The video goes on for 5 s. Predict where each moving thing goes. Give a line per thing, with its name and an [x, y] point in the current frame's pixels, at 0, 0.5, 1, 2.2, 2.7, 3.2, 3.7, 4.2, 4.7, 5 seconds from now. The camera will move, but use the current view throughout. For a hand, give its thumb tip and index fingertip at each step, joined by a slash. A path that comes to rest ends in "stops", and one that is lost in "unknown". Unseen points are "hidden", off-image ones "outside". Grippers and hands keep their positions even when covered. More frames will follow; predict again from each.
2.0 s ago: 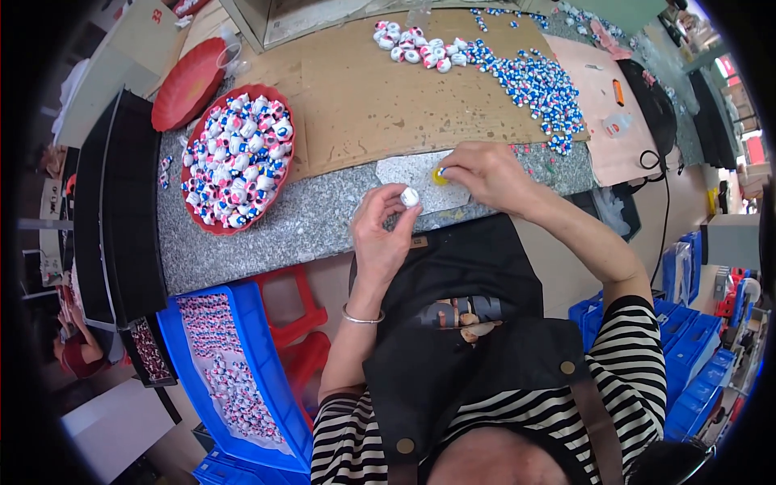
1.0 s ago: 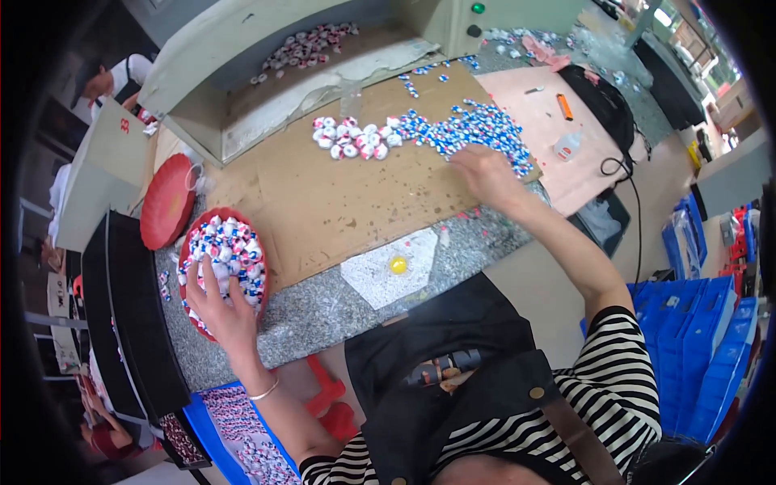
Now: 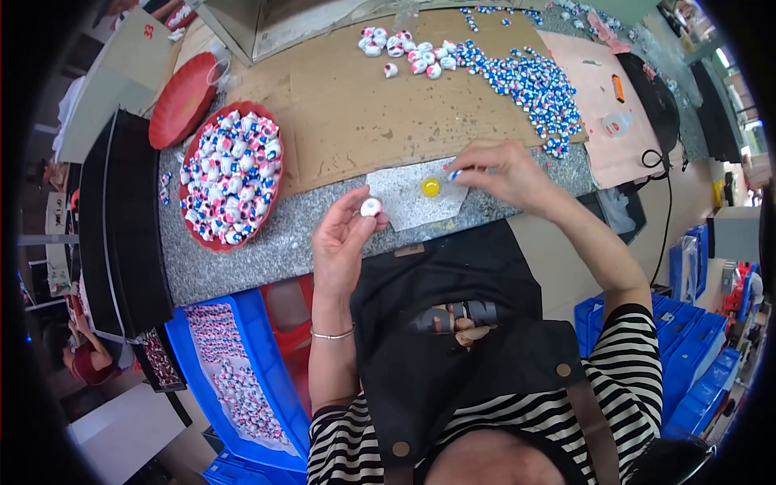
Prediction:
white and pink toy head: [371, 209] [380, 217] [429, 209] hidden hidden hidden hidden hidden hidden hidden
small blue toy body: [453, 175] [447, 187] [441, 202] hidden hidden hidden hidden hidden hidden hidden
white and pink toy head: [390, 70] [390, 70] [390, 70] [394, 72] [362, 216] [399, 213] [435, 217] [304, 179] hidden hidden
small blue toy body: hidden hidden hidden hidden [439, 188] [431, 186] [448, 210] [315, 174] hidden hidden
small blue toy body: hidden hidden hidden hidden hidden hidden hidden hidden [484, 90] [486, 127]
left hand: [371, 216]/[368, 190] [388, 229]/[376, 206] [429, 222]/[430, 195] [396, 84]/[390, 71] [365, 218]/[364, 193] [409, 223]/[399, 202] [436, 227]/[441, 202] [308, 189]/[307, 171] [413, 76]/[411, 70] [413, 77]/[421, 63]
right hand: [467, 175]/[462, 164] [445, 191]/[437, 186] [448, 207]/[440, 202] [499, 129]/[498, 131] [454, 192]/[447, 184] [441, 188]/[439, 180] [454, 215]/[444, 205] [438, 160]/[430, 149] [493, 95]/[483, 87] [492, 132]/[485, 122]

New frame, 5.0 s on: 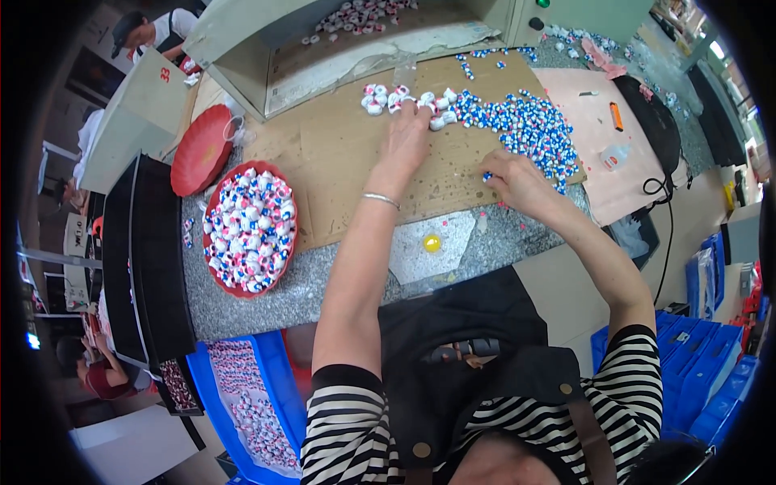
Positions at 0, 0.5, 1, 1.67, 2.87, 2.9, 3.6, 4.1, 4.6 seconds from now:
white and pink toy head: hidden [397, 243] [386, 266] [422, 261] hidden hidden hidden hidden hidden
small blue toy body: [487, 177] [496, 175] [438, 240] [438, 248] hidden hidden hidden hidden hidden
white and pink toy head: hidden hidden hidden hidden hidden hidden [404, 174] [368, 211] [372, 214]
left hand: [418, 130]/[424, 116] [395, 251]/[397, 227] [389, 279]/[384, 254] [426, 273]/[417, 251] [342, 173]/[340, 160] [368, 160]/[366, 149] [409, 177]/[408, 160] [369, 211]/[366, 192] [370, 220]/[367, 199]
right hand: [493, 181]/[486, 172] [501, 181]/[496, 174] [448, 242]/[444, 236] [445, 254]/[440, 249] [484, 127]/[476, 120] [479, 127]/[471, 121] [471, 139]/[464, 135] [611, 82]/[609, 67] [482, 131]/[480, 124]

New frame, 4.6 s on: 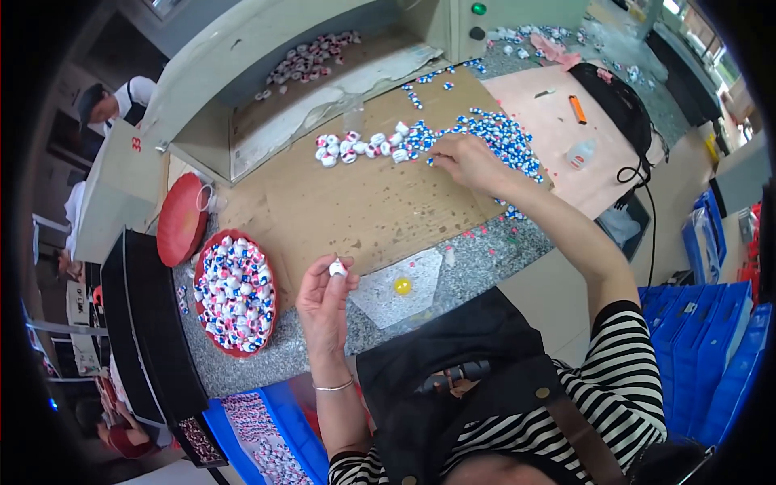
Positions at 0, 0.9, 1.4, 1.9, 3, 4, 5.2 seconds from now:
white and pink toy head: [338, 269] [354, 277] [370, 292] [368, 312] [392, 317] hidden hidden
small blue toy body: hidden hidden [456, 192] hidden [396, 318] hidden hidden
white and pink toy head: [400, 155] [400, 155] [400, 155] [400, 155] [400, 155] [378, 203] [369, 304]
small blue toy body: hidden hidden hidden hidden hidden [436, 180] [453, 206]
left hand: [337, 276]/[331, 256] [356, 285]/[349, 263] [378, 302]/[365, 276] [377, 322]/[364, 301] [389, 322]/[402, 305] [378, 214]/[375, 202] [372, 313]/[362, 289]
right hand: [436, 161]/[432, 154] [439, 169]/[431, 164] [457, 194]/[455, 188] [421, 279]/[414, 276] [401, 322]/[393, 318] [435, 180]/[426, 174] [458, 210]/[454, 202]

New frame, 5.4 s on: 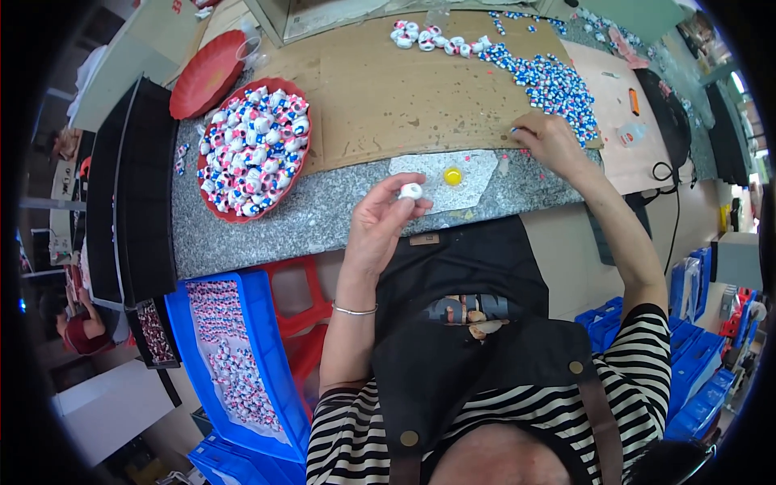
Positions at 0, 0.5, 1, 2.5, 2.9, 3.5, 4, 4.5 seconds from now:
white and pink toy head: [411, 193] [399, 201] [435, 193] hidden hidden hidden hidden hidden
small blue toy body: [514, 130] [487, 151] [455, 177] hidden hidden hidden hidden hidden
white and pink toy head: hidden hidden hidden [400, 50] [412, 133] [404, 201] [418, 200] [449, 201]
small blue toy body: hidden hidden hidden hidden hidden [457, 176] [459, 184] [460, 194]
left hand: [411, 203]/[411, 177] [408, 215]/[401, 187] [439, 206]/[432, 184] [402, 53]/[397, 39] [401, 127]/[411, 116] [408, 214]/[402, 185] [422, 212]/[413, 190] [446, 209]/[452, 187]
right hand: [514, 135]/[514, 128] [462, 179]/[460, 175] [464, 179]/[459, 177] [540, 123]/[535, 114] [516, 139]/[510, 132] [468, 179]/[463, 172] [461, 179]/[454, 173] [465, 199]/[458, 193]

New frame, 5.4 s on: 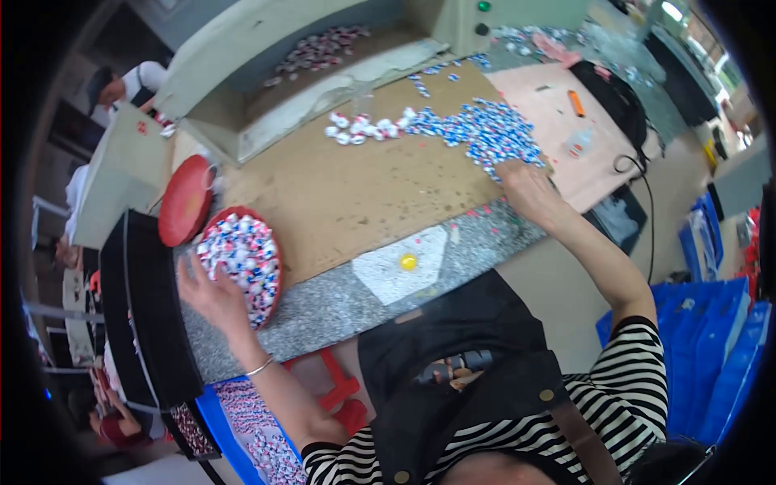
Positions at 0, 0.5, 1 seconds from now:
small blue toy body: hidden [463, 195] [443, 224]
left hand: [219, 264]/[199, 246] [363, 146]/[364, 133] [354, 262]/[352, 243]
right hand: [509, 186]/[504, 177] [470, 199]/[470, 194] [450, 227]/[445, 219]

